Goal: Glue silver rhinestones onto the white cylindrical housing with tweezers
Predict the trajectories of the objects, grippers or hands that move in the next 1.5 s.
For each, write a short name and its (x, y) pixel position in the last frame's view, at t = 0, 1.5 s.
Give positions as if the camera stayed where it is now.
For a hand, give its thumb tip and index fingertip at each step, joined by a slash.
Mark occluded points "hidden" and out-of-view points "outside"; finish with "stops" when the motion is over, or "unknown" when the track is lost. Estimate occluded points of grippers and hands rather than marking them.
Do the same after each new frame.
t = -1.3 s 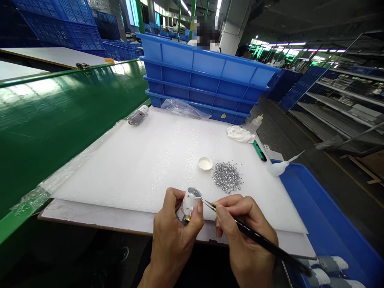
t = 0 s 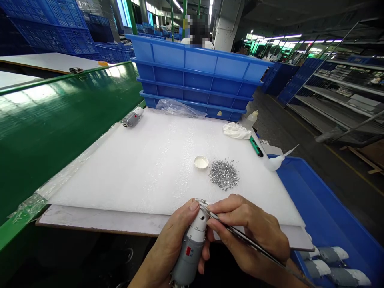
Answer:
white and grey cylindrical housing: (192, 244) (201, 222)
left hand: (200, 202)/(206, 246) (189, 189)/(208, 194)
right hand: (216, 220)/(218, 228) (202, 245)/(204, 218)

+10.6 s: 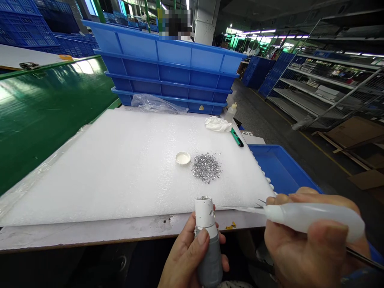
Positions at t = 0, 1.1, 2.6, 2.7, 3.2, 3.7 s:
black tweezers: (336, 246) (318, 240) (323, 242) stops
needle-tipped white glue bottle: (309, 218) (276, 207) (282, 209) (281, 209) (279, 210) (279, 211)
right hand: (313, 210)/(289, 206) (274, 200)/(264, 197) (281, 205)/(267, 200) (279, 205)/(266, 199) (276, 204)/(265, 200) (275, 204)/(264, 199)

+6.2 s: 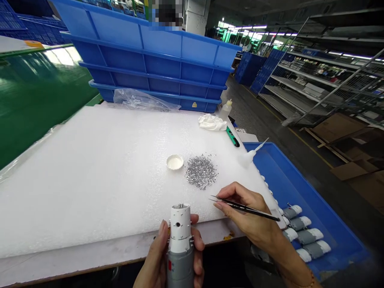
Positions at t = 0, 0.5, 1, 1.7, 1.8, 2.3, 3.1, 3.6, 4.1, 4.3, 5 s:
white and grey cylindrical housing: hidden hidden hidden (166, 251) (166, 253) (165, 250) (151, 259) (147, 261) (148, 261) (147, 247) (154, 243)
black tweezers: (246, 209) (234, 212) (250, 222) (225, 273) (224, 273) (220, 272) (197, 154) (191, 149) (217, 212) (224, 243) (224, 261)
tiny silver rhinestone: hidden (207, 184) (204, 201) hidden hidden hidden (170, 168) (165, 166) (154, 208) (158, 227) (164, 227)
right hand: (215, 201)/(221, 202) (218, 197)/(215, 199) (218, 207)/(221, 213) (195, 257)/(197, 264) (194, 260)/(194, 268) (194, 253)/(191, 264) (173, 162)/(183, 166) (168, 158)/(178, 163) (177, 197)/(186, 211) (185, 223)/(188, 241) (189, 233)/(195, 250)

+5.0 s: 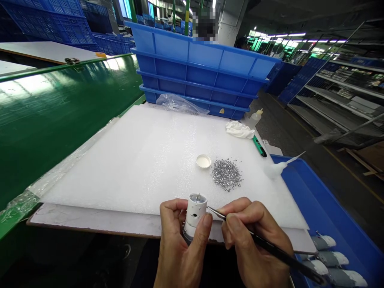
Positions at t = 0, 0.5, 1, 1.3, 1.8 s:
black tweezers: (264, 243) (257, 236) (258, 243) (258, 243) (254, 246)
left hand: (204, 207)/(191, 208) (206, 207)/(191, 208) (206, 208)/(191, 209) (207, 209)/(191, 210) (197, 210)/(185, 208)

